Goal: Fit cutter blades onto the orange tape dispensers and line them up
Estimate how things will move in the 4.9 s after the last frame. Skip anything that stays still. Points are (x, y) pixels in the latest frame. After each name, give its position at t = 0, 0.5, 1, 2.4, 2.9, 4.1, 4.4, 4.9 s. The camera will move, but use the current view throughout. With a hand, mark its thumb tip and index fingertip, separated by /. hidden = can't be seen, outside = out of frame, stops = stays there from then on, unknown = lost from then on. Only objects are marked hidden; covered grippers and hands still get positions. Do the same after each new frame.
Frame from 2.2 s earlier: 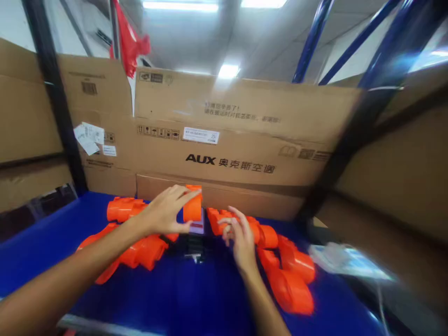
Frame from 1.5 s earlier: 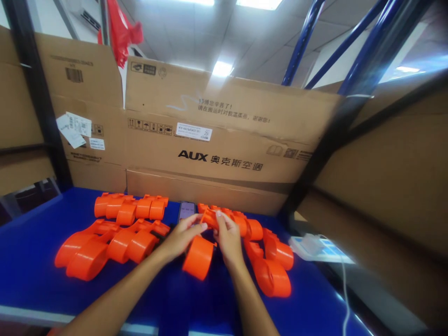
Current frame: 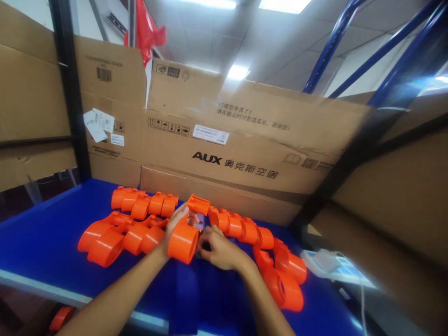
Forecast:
orange tape dispenser: (186, 236) (186, 235) (188, 234) (194, 246) (197, 249) (195, 249) (195, 252) (198, 247)
silver cutter blade: hidden (205, 234) (230, 227) (225, 214) (222, 216) (222, 216) (219, 216) (218, 211)
left hand: (188, 207)/(192, 214) (189, 205)/(191, 214) (191, 207)/(190, 211) (199, 216)/(199, 221) (201, 216)/(201, 224) (199, 213)/(201, 220) stops
right hand: (202, 251)/(200, 251) (210, 226)/(209, 229) (230, 216)/(229, 217) (232, 217)/(231, 216) (230, 216)/(227, 216) (228, 219)/(226, 218) (225, 220)/(222, 218) (229, 219)/(225, 215)

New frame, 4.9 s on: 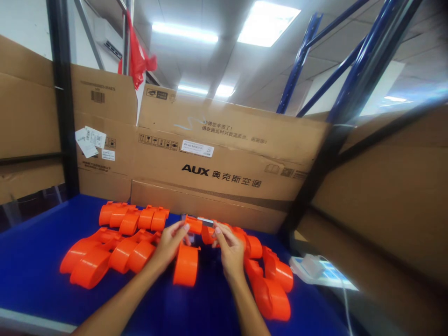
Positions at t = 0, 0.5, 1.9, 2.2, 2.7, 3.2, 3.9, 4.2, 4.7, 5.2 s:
orange tape dispenser: (187, 259) (186, 263) (184, 261) (183, 261) (183, 260) (193, 270) (195, 270) (193, 270) (188, 265) (183, 265)
silver cutter blade: (206, 221) (198, 221) (193, 217) (193, 217) (193, 217) hidden hidden hidden hidden hidden
black blade cover: hidden hidden hidden (203, 256) (214, 228) (204, 229) (203, 228) (200, 229) (193, 224) (190, 224)
left hand: (189, 224)/(192, 229) (189, 226)/(193, 237) (188, 225)/(190, 227) (187, 224)/(189, 227) (187, 224)/(189, 229) (197, 235)/(199, 230) (200, 236)/(201, 229) (199, 236)/(199, 228) (193, 232)/(192, 233) (189, 230)/(187, 233)
right hand: (216, 229)/(213, 225) (209, 233)/(205, 223) (202, 260)/(198, 258) (201, 261)/(197, 258) (216, 232)/(215, 222) (211, 236)/(210, 226) (211, 235)/(209, 224) (209, 236)/(206, 226) (222, 230)/(218, 223) (216, 254)/(214, 245)

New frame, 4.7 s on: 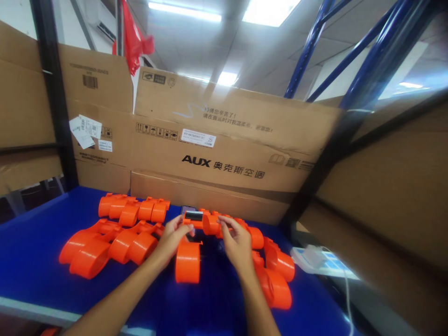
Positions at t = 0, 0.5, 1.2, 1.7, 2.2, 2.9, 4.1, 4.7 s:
orange tape dispenser: (188, 256) (183, 256) (184, 255) (187, 256) (190, 257) (189, 257) (189, 260) (190, 272)
blue plastic dispenser guard: hidden hidden (223, 236) (217, 219) (211, 220) (202, 230) (204, 235) (211, 235)
left hand: (194, 223)/(193, 224) (190, 222)/(187, 224) (189, 221)/(187, 223) (193, 222)/(191, 223) (195, 223)/(195, 219) (195, 221)/(192, 223) (199, 225)/(196, 224) (206, 242)/(210, 224)
right hand: (223, 221)/(219, 214) (217, 244)/(215, 236) (215, 233)/(214, 230) (217, 224)/(224, 215) (209, 226)/(210, 218) (209, 229)/(209, 225) (206, 234)/(206, 236) (214, 224)/(209, 218)

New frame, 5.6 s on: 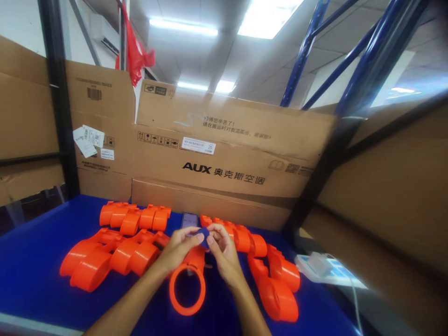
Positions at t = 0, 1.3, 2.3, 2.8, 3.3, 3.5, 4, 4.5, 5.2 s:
orange tape dispenser: (189, 280) (190, 273) (201, 259) (209, 250) (210, 250) (206, 247) (191, 232) (187, 234) (214, 239)
blue plastic dispenser guard: (203, 234) (194, 229) (191, 224) (203, 228) (208, 232) (212, 234) (207, 241) (202, 242) (226, 223)
left hand: (204, 235)/(208, 231) (191, 226)/(197, 220) (190, 224)/(192, 216) (195, 230)/(191, 216) (194, 234)/(190, 215) (193, 237)/(190, 214) (195, 233)/(189, 217) (192, 230)/(185, 221) (206, 252)/(205, 224)
right hand: (208, 234)/(207, 229) (223, 228)/(229, 241) (210, 237)/(210, 227) (215, 238)/(215, 227) (214, 239)/(216, 221) (211, 242)/(217, 220) (204, 249)/(211, 226) (200, 252)/(207, 226) (231, 233)/(224, 222)

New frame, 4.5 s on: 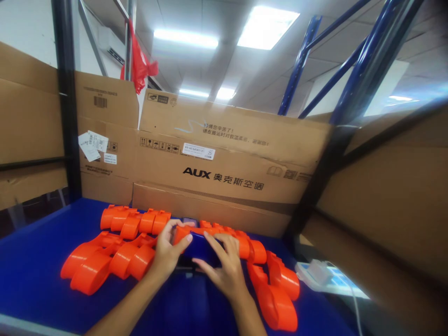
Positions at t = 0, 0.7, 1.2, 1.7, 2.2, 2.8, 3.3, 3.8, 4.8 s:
orange tape dispenser: (186, 239) (212, 244) (204, 239) (175, 218) (176, 228) stops
orange tape dispenser: (161, 222) (161, 222) (161, 222) hidden hidden hidden (159, 226) (192, 228) (178, 245)
blue plastic dispenser guard: (201, 246) (224, 228) (221, 221) (185, 206) hidden hidden hidden hidden hidden
left hand: (191, 234)/(184, 226) (204, 257)/(204, 229) (203, 248)/(202, 222) (176, 209)/(174, 206) (181, 221)/(178, 217) (179, 220)/(176, 216) (158, 231)/(167, 213) (185, 244)/(204, 215) (180, 219)/(182, 224)
right hand: (198, 257)/(206, 231) (229, 238)/(222, 227) (230, 233)/(213, 226) (244, 233)/(225, 230) (243, 233)/(223, 233) (243, 233)/(222, 236) (240, 232)/(223, 237) (224, 230)/(218, 223) (209, 268)/(203, 266)

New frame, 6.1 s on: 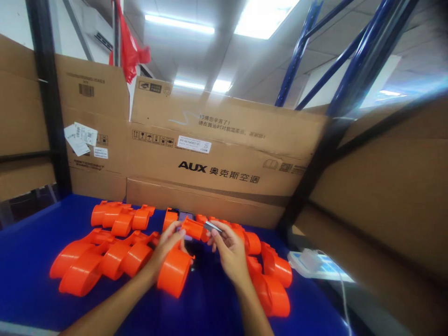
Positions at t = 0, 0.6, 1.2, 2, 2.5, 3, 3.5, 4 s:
silver cutter blade: (213, 227) (210, 230) (205, 225) (193, 223) (188, 218) (184, 214) (189, 216) hidden
black blade cover: hidden hidden hidden hidden hidden hidden (207, 216) (192, 225)
left hand: (185, 229)/(185, 226) (185, 230)/(187, 224) (184, 232)/(185, 224) (187, 232)/(186, 243) unknown
right hand: (213, 229)/(211, 220) (211, 232)/(209, 225) (215, 229)/(213, 224) (208, 234)/(197, 231) (189, 242)/(186, 240) unknown

